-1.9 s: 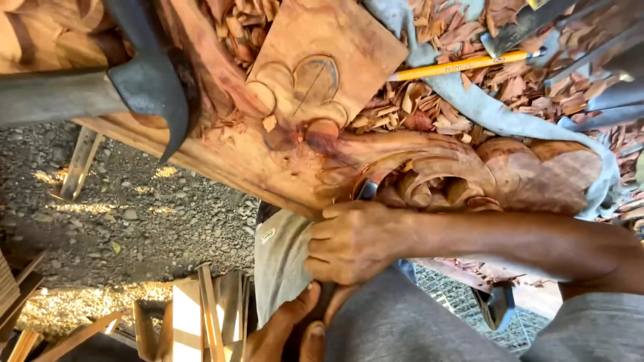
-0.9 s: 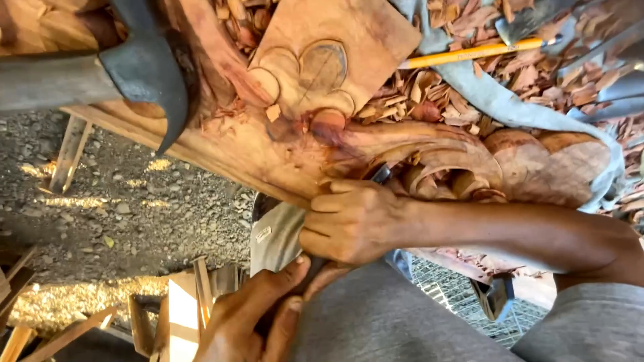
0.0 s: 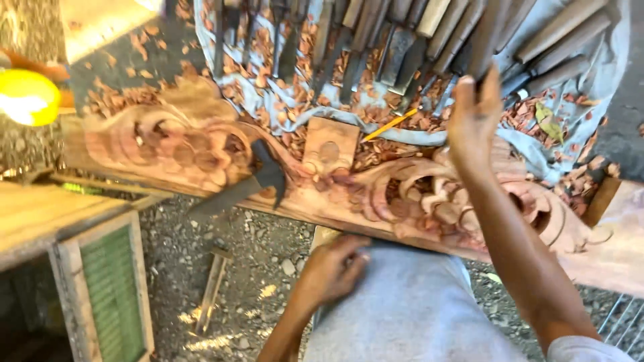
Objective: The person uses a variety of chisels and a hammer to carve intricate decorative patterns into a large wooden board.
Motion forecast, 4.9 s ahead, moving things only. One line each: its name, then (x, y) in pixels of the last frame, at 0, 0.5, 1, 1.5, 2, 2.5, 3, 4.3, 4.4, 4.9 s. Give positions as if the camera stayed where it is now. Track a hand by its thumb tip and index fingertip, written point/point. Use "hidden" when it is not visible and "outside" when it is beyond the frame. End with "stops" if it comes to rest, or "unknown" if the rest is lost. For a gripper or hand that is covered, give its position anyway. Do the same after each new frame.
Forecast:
claw hammer: (250, 185) (261, 204) (246, 180) (211, 162) (201, 157) stops
gouge with dark wooden handle: (481, 55) (495, 56) hidden hidden hidden hidden hidden hidden hidden hidden
narrow gouge with brown handle: hidden hidden hidden (397, 99) (343, 178) (362, 206) (379, 203) (392, 193) (385, 200) (381, 194)
left hand: (357, 246)/(358, 233) (309, 218)/(296, 178) (286, 192)/(291, 157) (278, 175)/(280, 144) (325, 177)/(320, 143) (363, 231)/(357, 192) (366, 228)/(376, 188) (383, 212)/(390, 187) (371, 216)/(388, 187) (373, 198)/(380, 174)
right hand: (465, 81)/(473, 57) (479, 89)/(507, 58) (380, 59)/(427, 20) (408, 89)/(399, 68) (348, 182)/(347, 163) (352, 206)/(353, 213) (373, 205)/(375, 210) (386, 192)/(378, 193) (382, 198)/(376, 201) (378, 189)/(376, 198)

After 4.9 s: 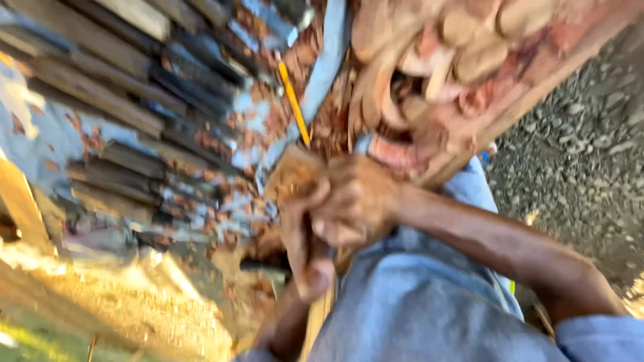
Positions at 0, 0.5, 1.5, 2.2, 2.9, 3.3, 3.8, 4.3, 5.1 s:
claw hammer: (270, 271) (270, 271) (278, 268) (261, 313) (297, 286) (295, 286) (312, 276) (295, 266) (295, 256)
narrow gouge with brown handle: (337, 206) (346, 198) (156, 51) (138, 96) (156, 48) hidden hidden hidden hidden
short-handled gouge with flared dark blade: (161, 171) (161, 171) (161, 171) (161, 171) (161, 171) (161, 171) (167, 152) (207, 155) (503, 108)
left hand: (319, 254)/(314, 182) (335, 244)/(330, 181) (277, 311)/(251, 302) (266, 346)/(258, 338) (285, 333)/(274, 323) (282, 344)/(268, 324) (292, 331)/(274, 309) (298, 315)/(289, 301) (307, 310)/(299, 302)
right hand: (322, 217)/(343, 210) (332, 211)/(351, 206) (196, 91)/(160, 15) (141, 119)/(122, 91) (172, 65)/(126, 9) (53, 151)/outside (170, 198)/(157, 180) (198, 246)/(191, 222) (448, 156)/(441, 144)

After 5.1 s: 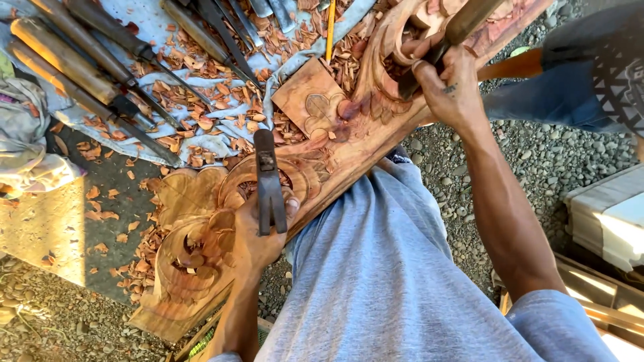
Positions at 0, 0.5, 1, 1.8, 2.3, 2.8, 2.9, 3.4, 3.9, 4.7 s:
claw hammer: (268, 191) (267, 187) (331, 119) (384, 44) (458, 29) (458, 39) (481, 31) (434, 38) (257, 209) (232, 212)
short-handled gouge with flared dark blade: (448, 42) (421, 61) (445, 44) hidden hidden hidden hidden hidden (155, 12) (169, 35)
left hand: (295, 202)/(285, 202) (295, 200)/(282, 204) (342, 153)/(328, 132) (452, 47)/outside (414, 41)/(425, 11) (412, 67)/(408, 23) (418, 69)/(414, 24) (421, 63)/(416, 6) (260, 233)/(238, 221) (214, 214)/(194, 198)
right hand: (424, 58)/(421, 50) (388, 103)/(378, 99) (406, 49)/(411, 39) (405, 75)/(406, 75) (408, 85)/(406, 90) (431, 54)/(429, 60) (429, 57)/(428, 60) (427, 76)/(426, 74) (183, 54)/(186, 40) outside

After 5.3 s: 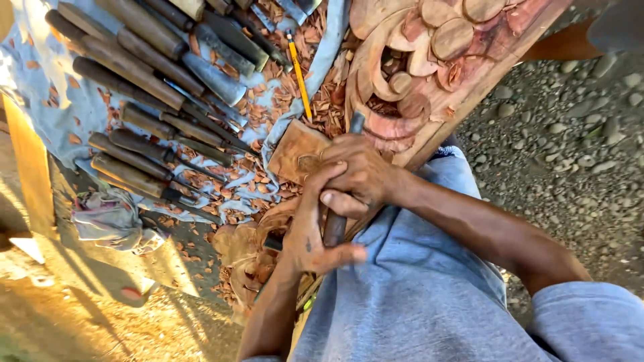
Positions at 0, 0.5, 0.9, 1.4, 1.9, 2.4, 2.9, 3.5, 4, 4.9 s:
narrow gouge with brown handle: (342, 191) (356, 178) (356, 173) (362, 185) (358, 173) (361, 187) (356, 165) (367, 191) (370, 226) (396, 201)
left hand: (361, 258)/(335, 168) (363, 218)/(346, 159) (358, 213)/(349, 155) (360, 228)/(361, 167) (361, 213)/(353, 154) (357, 230)/(366, 168) (354, 204)/(349, 147) (358, 230)/(369, 168) (371, 266)/(371, 207) (350, 235)/(339, 208)
right hand: (325, 198)/(340, 192) (347, 183)/(346, 180) (345, 180)/(360, 172) (351, 185)/(354, 181) (349, 180)/(363, 175) (350, 191)/(353, 187) (345, 175)/(347, 169) (352, 193)/(356, 188) (357, 233)/(362, 228) (389, 184)/(394, 189)

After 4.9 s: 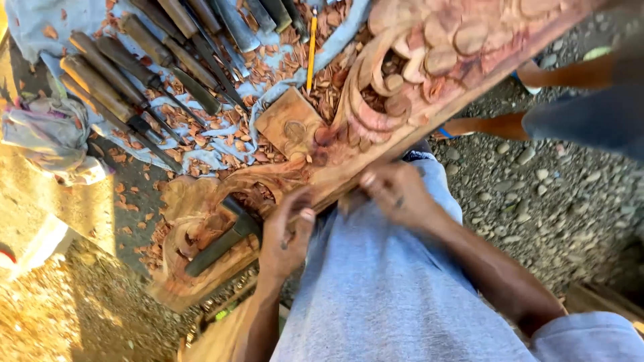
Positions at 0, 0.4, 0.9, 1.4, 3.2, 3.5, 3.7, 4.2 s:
narrow gouge with brown handle: (367, 191) outside hidden hidden hidden hidden hidden hidden
dark-handled chisel: hidden hidden outside (261, 124) hidden hidden hidden hidden
wide gouge with long wooden handle: (233, 20) (233, 20) (233, 20) (233, 20) hidden (262, 59) (286, 80) (369, 186)
left hand: (319, 214)/(313, 187) (329, 170)/(307, 155) (325, 175)/(301, 159) (300, 183)/(289, 181) (325, 183)/(294, 153) (298, 188)/(276, 174) (245, 233)/(248, 204) (369, 210)/(356, 185)
right hand: (365, 174)/(367, 180) outside outside (267, 134)/(255, 111) unknown

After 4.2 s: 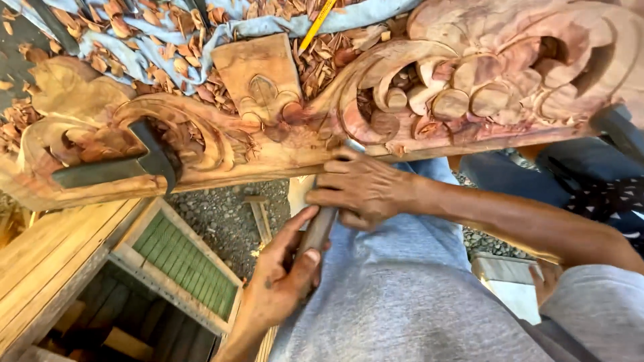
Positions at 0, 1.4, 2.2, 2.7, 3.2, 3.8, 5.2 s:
wide gouge with long wooden handle: (324, 213) (321, 197) (332, 212) (330, 211) (306, 178) (300, 187) (423, 224)
left hand: (316, 252)/(312, 211) (296, 232)/(280, 239) (328, 238)/(326, 207) (322, 237)/(322, 203) (288, 194)/(310, 162) (275, 230)/(297, 190) (402, 182)/(417, 139)
right hand: (342, 219)/(317, 203) (327, 219)/(328, 174) (338, 233)/(331, 185) (335, 235)/(331, 185) (312, 191)/(316, 143) (303, 215)/(310, 171) (443, 272)/(441, 238)

